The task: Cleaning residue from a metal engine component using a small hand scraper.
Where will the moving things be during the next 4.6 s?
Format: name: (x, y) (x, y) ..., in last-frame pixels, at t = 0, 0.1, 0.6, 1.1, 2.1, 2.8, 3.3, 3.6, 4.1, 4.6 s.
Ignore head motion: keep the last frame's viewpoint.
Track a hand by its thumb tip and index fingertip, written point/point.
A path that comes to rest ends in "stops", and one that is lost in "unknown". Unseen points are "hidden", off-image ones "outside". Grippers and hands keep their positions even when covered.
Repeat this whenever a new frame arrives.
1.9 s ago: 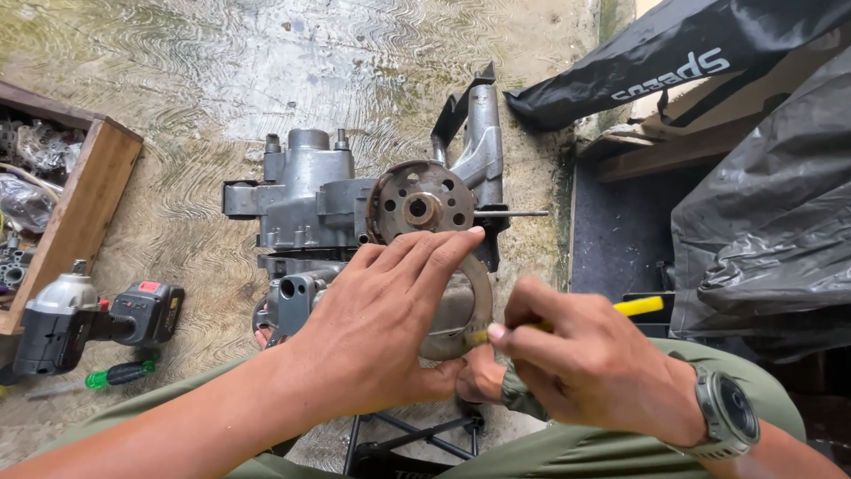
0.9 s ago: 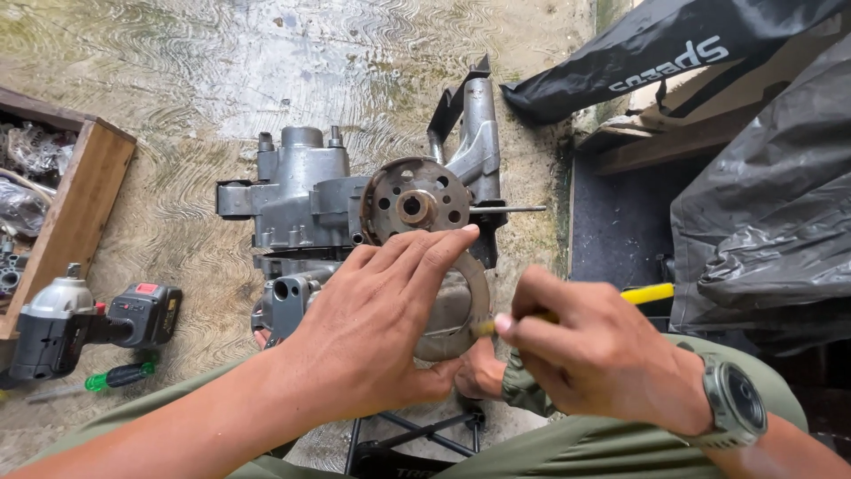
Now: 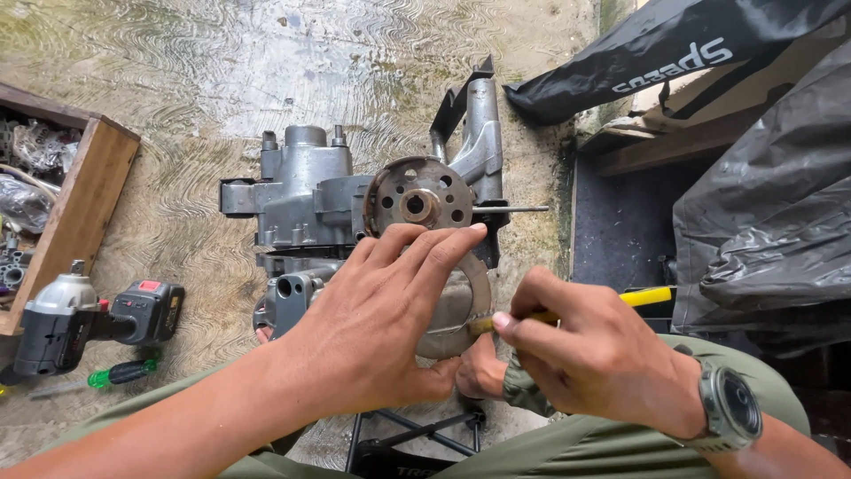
yellow-handled scraper knife: (569, 311) (572, 308) (559, 316) (566, 315) (571, 303) (568, 302) (569, 310) (572, 300) (555, 293) (554, 284)
left hand: (469, 363)/(481, 228) (444, 362)/(477, 228) (457, 354)/(472, 228) (453, 351)/(473, 229) (455, 353)/(475, 228) (466, 352)/(474, 229) (468, 350)/(474, 230) (466, 348)/(475, 229) (466, 354)/(473, 229) (450, 367)/(473, 229)
right hand: (516, 328)/(510, 323) (515, 324)/(501, 314) (498, 342)/(494, 325) (504, 325)/(501, 320) (515, 311)/(502, 309) (510, 312)/(503, 312) (512, 320)/(502, 318) (512, 311)/(509, 309) (508, 319)/(506, 333) (521, 317)/(505, 334)

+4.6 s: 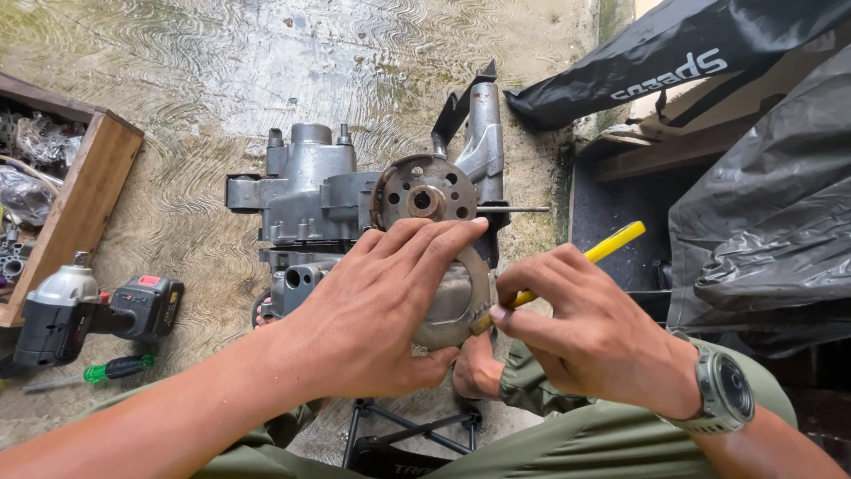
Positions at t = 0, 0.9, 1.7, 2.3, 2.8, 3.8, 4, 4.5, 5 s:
yellow-handled scraper knife: (558, 277) (561, 268) (551, 284) (561, 270) (559, 278) (567, 306) (561, 319) (574, 302) (574, 302)
left hand: (455, 357)/(481, 223) (456, 351)/(483, 223) (441, 357)/(482, 223) (445, 354)/(480, 225) (443, 359)/(476, 227) (455, 361)/(463, 238) (456, 363)/(463, 237) (448, 366)/(459, 234) (447, 367)/(453, 229)
right hand: (526, 308)/(511, 324) (561, 299)/(508, 315) (547, 313)/(503, 332) (551, 288)/(513, 310) (544, 297)/(517, 315) (521, 313)/(508, 314) (513, 330)/(506, 332) (524, 309)/(511, 306) (523, 309)/(509, 304)

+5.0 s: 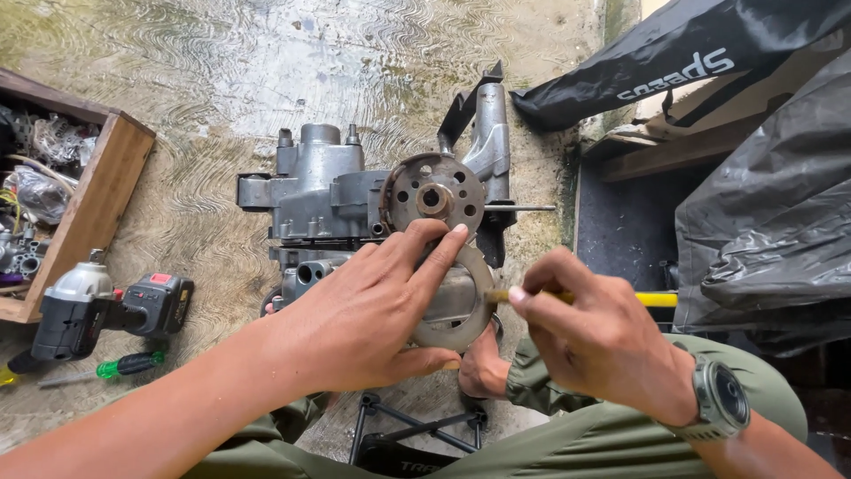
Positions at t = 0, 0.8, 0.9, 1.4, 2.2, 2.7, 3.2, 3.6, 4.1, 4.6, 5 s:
yellow-handled scraper knife: (581, 298) (576, 301) (576, 308) (576, 308) (577, 319) (564, 329) (562, 308) (566, 266) (564, 264) (562, 265) (553, 280)
right hand: (531, 305)/(517, 300) (528, 304)/(515, 295) (529, 315)/(514, 310) (527, 313)/(510, 300) (521, 330)/(505, 316) (516, 345)/(499, 332) (514, 334)/(506, 333) (547, 300)/(511, 309) (548, 300)/(507, 306) (506, 317)/(503, 315) (505, 332)/(502, 338)

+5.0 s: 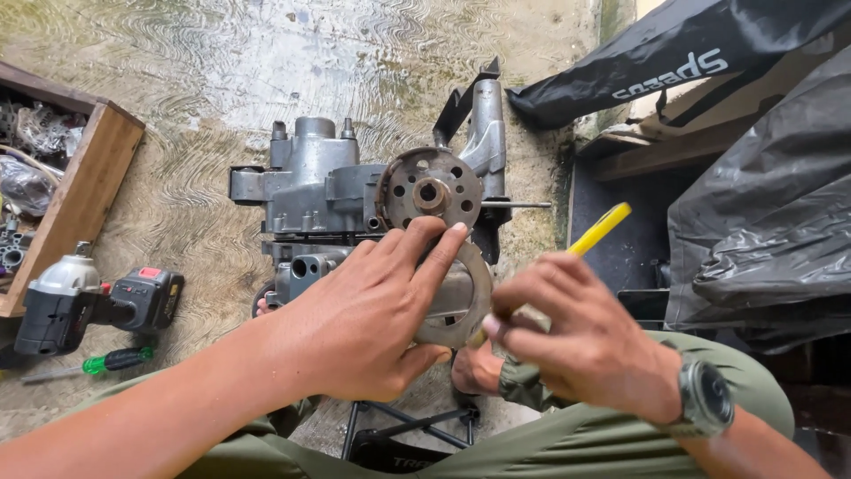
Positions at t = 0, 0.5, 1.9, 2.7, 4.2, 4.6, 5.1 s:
yellow-handled scraper knife: (551, 275) (560, 262) (543, 278) (546, 272) (539, 282) (559, 260) (560, 258)
right hand: (501, 327)/(498, 333) (497, 315)/(503, 315) (488, 341)/(499, 339) (494, 322)/(497, 325) (503, 336)/(494, 337) (508, 293)/(500, 299) (524, 288)/(504, 296)

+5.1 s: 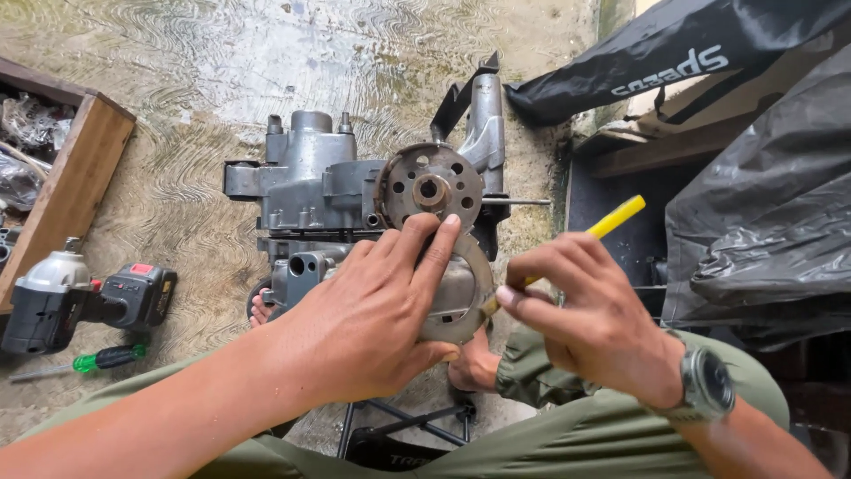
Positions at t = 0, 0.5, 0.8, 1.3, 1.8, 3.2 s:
left hand: (457, 354)/(455, 218) (450, 347)/(451, 218) (454, 349)/(451, 220) (465, 348)/(446, 219) (467, 347)/(451, 219) (473, 347)/(445, 216)

